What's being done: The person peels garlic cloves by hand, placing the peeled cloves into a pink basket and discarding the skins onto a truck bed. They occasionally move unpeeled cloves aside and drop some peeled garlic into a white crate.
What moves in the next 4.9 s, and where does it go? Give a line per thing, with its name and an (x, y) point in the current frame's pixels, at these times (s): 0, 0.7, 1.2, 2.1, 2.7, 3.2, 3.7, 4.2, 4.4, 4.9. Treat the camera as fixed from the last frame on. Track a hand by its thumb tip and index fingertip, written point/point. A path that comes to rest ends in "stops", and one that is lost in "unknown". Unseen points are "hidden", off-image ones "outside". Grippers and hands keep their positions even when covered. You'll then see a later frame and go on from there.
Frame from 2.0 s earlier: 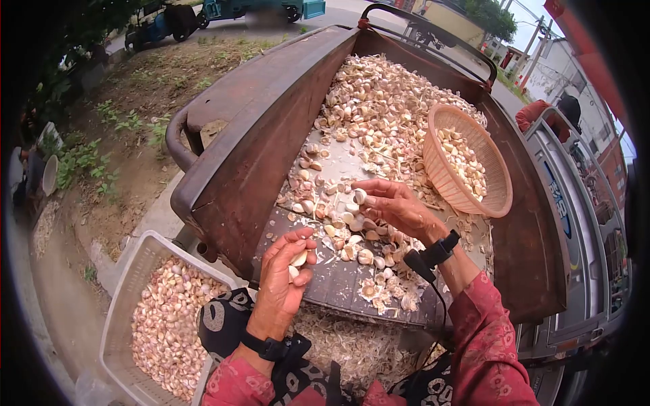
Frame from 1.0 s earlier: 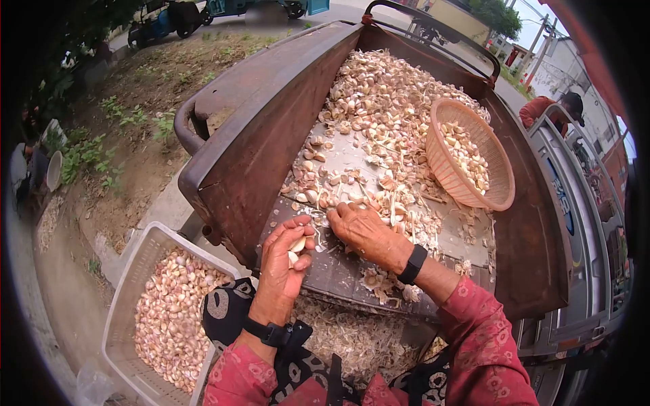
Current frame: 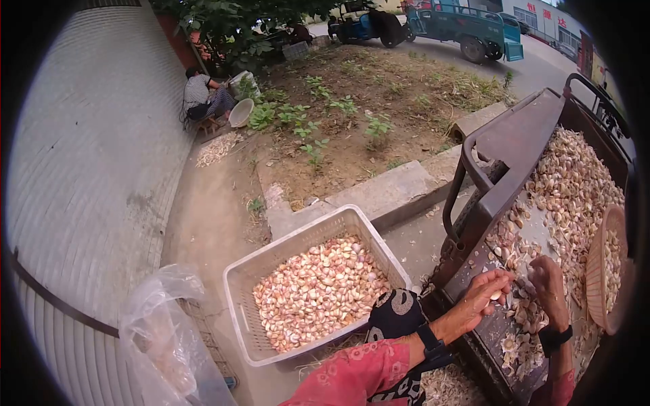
handful of garlic cloves: (496, 294) (504, 308) (505, 308) (505, 310) (512, 346) (516, 393) (510, 378) (505, 368) (510, 351) (508, 330)
garlic clove: hidden hidden hidden hidden (571, 277) (534, 394) (524, 379) (515, 367) hidden hidden
left hand: (504, 277)/(509, 276) (518, 287)/(520, 295) (518, 287)/(521, 295) (518, 285)/(520, 295) (523, 294)/(522, 295) (528, 399)/(544, 379) unknown
right hand: (531, 277)/(535, 270) (605, 280)/(602, 276) (563, 284)/(563, 280) (590, 276)/(584, 276) (568, 281)/(568, 281) (535, 399)/(543, 382) unknown

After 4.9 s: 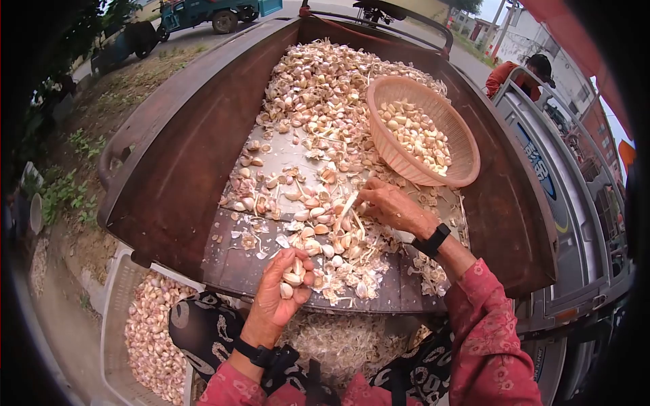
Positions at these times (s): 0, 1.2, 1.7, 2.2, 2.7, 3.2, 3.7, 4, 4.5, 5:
handful of garlic cloves: (291, 278) (298, 281) (294, 288) (293, 283) (295, 285) (295, 288) (317, 289) (234, 313) hidden hidden
garlic clove: hidden hidden hidden hidden (382, 241) (355, 257) (331, 271) hidden hidden hidden
garlic clove: hidden hidden hidden hidden hidden hidden hidden (355, 249) (357, 249) (377, 301)
left hand: (287, 252)/(299, 256) (305, 261)/(311, 259) (298, 259)/(306, 259) (299, 257)/(307, 256) (300, 257)/(308, 256) (298, 259)/(306, 259) (305, 255)/(327, 262) (216, 286)/(233, 285) (133, 337)/(121, 318) (374, 314)/(372, 293)
right hand: (370, 211)/(361, 202) outside (461, 214)/(461, 181) (362, 195)/(361, 190) (392, 246)/(371, 228) outside (346, 277)/(339, 261) (386, 238)/(383, 232) (369, 253)/(363, 241) (387, 308)/(382, 290)

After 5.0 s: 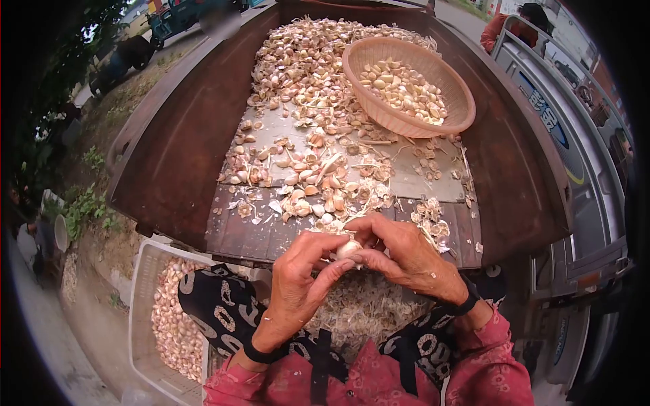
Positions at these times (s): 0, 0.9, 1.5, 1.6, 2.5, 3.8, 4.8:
garlic clove: (348, 250) (356, 254) (361, 257) (351, 263) hidden hidden hidden

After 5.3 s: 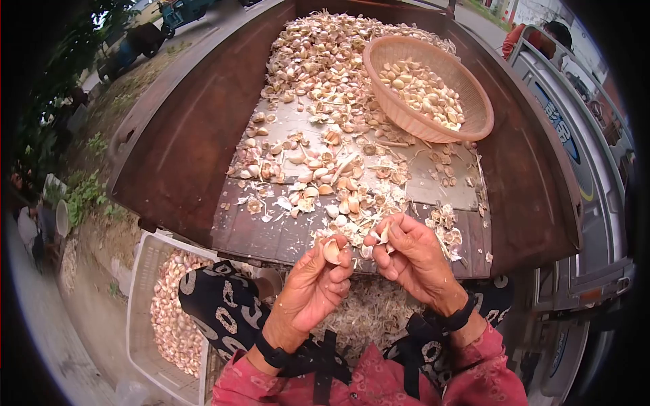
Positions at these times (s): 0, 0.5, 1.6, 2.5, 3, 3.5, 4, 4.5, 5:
garlic clove: (331, 252) (292, 225) hidden hidden hidden hidden hidden hidden hidden
garlic clove: hidden hidden hidden (318, 239) (323, 259) (328, 278) (332, 297) hidden hidden
garlic clove: hidden hidden hidden hidden (342, 203) (347, 227) (353, 263) (348, 287) (340, 270)
left hand: (318, 244)/(343, 236) (279, 208)/(301, 210) (329, 214)/(330, 202) (307, 237)/(323, 229) outside unknown
right hand: (397, 222)/(381, 225) (360, 176)/(361, 170) outside (352, 211)/(346, 203) (352, 208)/(344, 200) unknown

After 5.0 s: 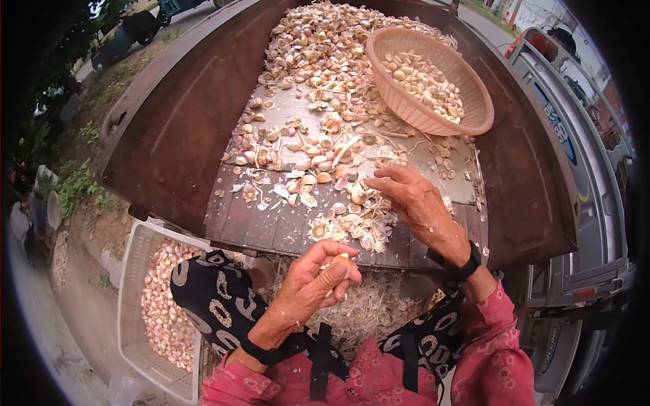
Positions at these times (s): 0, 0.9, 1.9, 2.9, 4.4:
garlic clove: hidden (345, 209) (323, 238) hidden hidden
handful of garlic cloves: hidden hidden hidden (277, 226) (251, 223)
left hand: (343, 260)/(351, 249) (338, 201)/(345, 194) (317, 217)/(325, 211) (275, 198)/(287, 203) (240, 195)/(255, 187)
right hand: (395, 193)/(380, 177) (358, 201)/(352, 208) (329, 242)/(324, 239) (311, 179)/(309, 171) (320, 171)/(315, 159)

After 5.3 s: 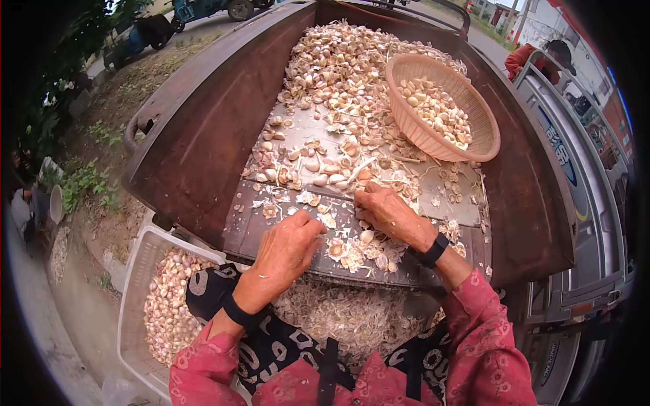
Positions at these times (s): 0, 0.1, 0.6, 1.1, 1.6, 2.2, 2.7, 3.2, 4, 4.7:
handful of garlic cloves: hidden hidden (337, 223) (310, 237) (313, 238) (321, 235) (329, 222) (335, 220) stops
left hand: (317, 242)/(318, 232) (321, 234)/(321, 225) (322, 209)/(342, 217) (316, 210)/(326, 214) (321, 212)/(330, 216) (316, 202)/(340, 212) (329, 197)/(342, 202) (327, 195)/(345, 203) (335, 193)/(352, 200) (327, 192)/(344, 198)
right hand: (364, 213)/(364, 206) (363, 211)/(364, 204) (355, 201)/(345, 190) (365, 205)/(358, 189) outside (353, 291)/(339, 276) (375, 172)/(374, 167) (380, 185)/(379, 179) (363, 192)/(359, 187) (371, 167)/(368, 162)

